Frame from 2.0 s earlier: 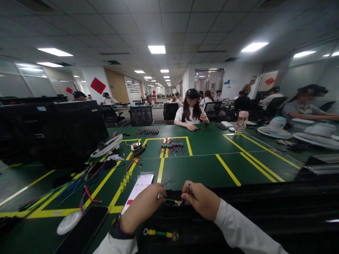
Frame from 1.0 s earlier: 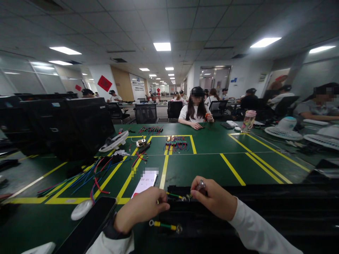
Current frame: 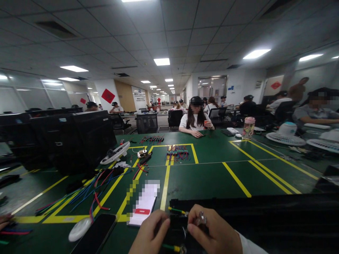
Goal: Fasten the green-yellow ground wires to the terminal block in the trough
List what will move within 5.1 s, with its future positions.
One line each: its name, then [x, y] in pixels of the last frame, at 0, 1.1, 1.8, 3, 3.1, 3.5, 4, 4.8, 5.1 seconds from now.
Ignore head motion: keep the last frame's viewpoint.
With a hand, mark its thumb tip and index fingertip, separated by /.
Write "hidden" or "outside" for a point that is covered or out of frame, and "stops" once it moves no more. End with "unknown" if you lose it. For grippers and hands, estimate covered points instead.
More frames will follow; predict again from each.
small metal wrench: [199, 221] [193, 235] [195, 240] [191, 233] [192, 232] [192, 234] [191, 233] stops
left hand: [169, 219]/[170, 225] [162, 233]/[163, 228] [162, 237]/[163, 228] [163, 234]/[162, 223] stops
right hand: [192, 228]/[191, 229] [188, 242]/[187, 241] [189, 244]/[189, 246] [186, 240]/[189, 239] [186, 237]/[189, 238] [188, 240]/[186, 241] [185, 246]/[187, 240] [187, 238]/[188, 235] [186, 239]/[186, 239]

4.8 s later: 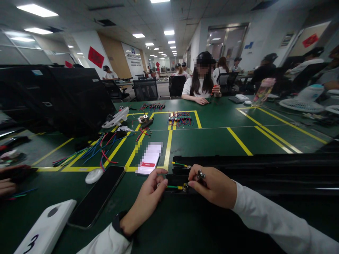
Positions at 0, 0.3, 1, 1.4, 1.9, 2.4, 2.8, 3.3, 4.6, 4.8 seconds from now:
small metal wrench: [198, 177] [196, 179] [206, 162] [209, 159] [196, 181] [195, 183] [196, 183] stops
right hand: [192, 183]/[192, 181] [191, 184]/[190, 184] [201, 167]/[201, 165] [202, 162]/[204, 163] [190, 186]/[192, 184] stops

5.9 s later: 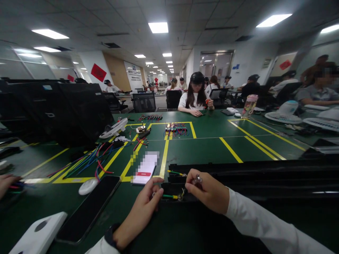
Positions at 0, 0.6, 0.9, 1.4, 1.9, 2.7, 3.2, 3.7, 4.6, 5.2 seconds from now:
small metal wrench: [194, 181] [191, 189] [191, 187] [191, 188] [192, 183] [190, 187] [192, 184] [191, 167] [195, 166] [188, 184]
right hand: [187, 187]/[188, 188] [184, 192]/[185, 190] [186, 191]/[186, 192] [184, 193]/[184, 192] [185, 185]/[187, 188] [184, 193]/[184, 194] [184, 187]/[186, 189] [186, 169]/[187, 170] [188, 169]/[190, 169] [182, 191]/[183, 189]

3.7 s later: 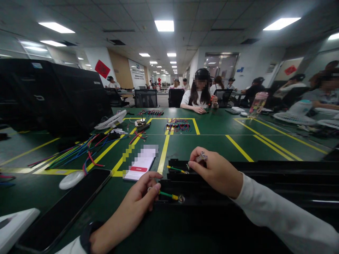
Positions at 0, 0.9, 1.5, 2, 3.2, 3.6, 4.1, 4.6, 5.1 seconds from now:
small metal wrench: [199, 159] [204, 158] [195, 181] [194, 182] [195, 184] stops
left hand: [160, 183]/[162, 177] [160, 187]/[163, 178] [159, 186]/[163, 178] [160, 186]/[163, 178] [160, 186]/[161, 175] [160, 187]/[160, 176] [161, 187]/[157, 183] [161, 187]/[157, 185] [161, 188]/[156, 187]
right hand: [192, 161]/[194, 162] [195, 162]/[197, 162] [186, 189]/[188, 187] [185, 191]/[188, 188] [184, 195]/[188, 189] [187, 193]/[188, 191] [189, 194]/[189, 194] [183, 194]/[188, 191] [187, 193]/[187, 194]

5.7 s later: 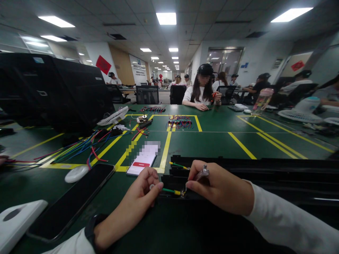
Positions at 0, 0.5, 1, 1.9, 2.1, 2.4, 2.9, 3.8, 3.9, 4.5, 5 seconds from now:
right hand: [189, 184]/[192, 183] [190, 187]/[190, 187] [191, 179]/[191, 180] [189, 185]/[190, 186] [190, 187]/[190, 190] [190, 187]/[189, 190] [185, 185]/[191, 184] [191, 186]/[192, 188] [190, 182]/[192, 185] [187, 185]/[190, 186] [190, 188]/[189, 191]

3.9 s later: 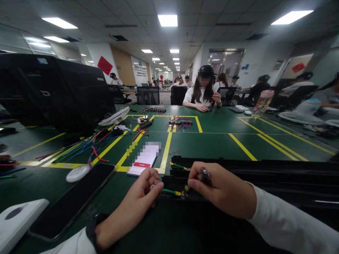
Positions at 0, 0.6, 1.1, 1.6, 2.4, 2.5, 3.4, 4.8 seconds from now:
right hand: [191, 182]/[193, 185] [188, 186]/[191, 187] [191, 188]/[190, 192] [185, 189]/[191, 187] [190, 185]/[190, 187] [188, 182]/[192, 182] [191, 183]/[193, 187] [186, 189]/[191, 186]

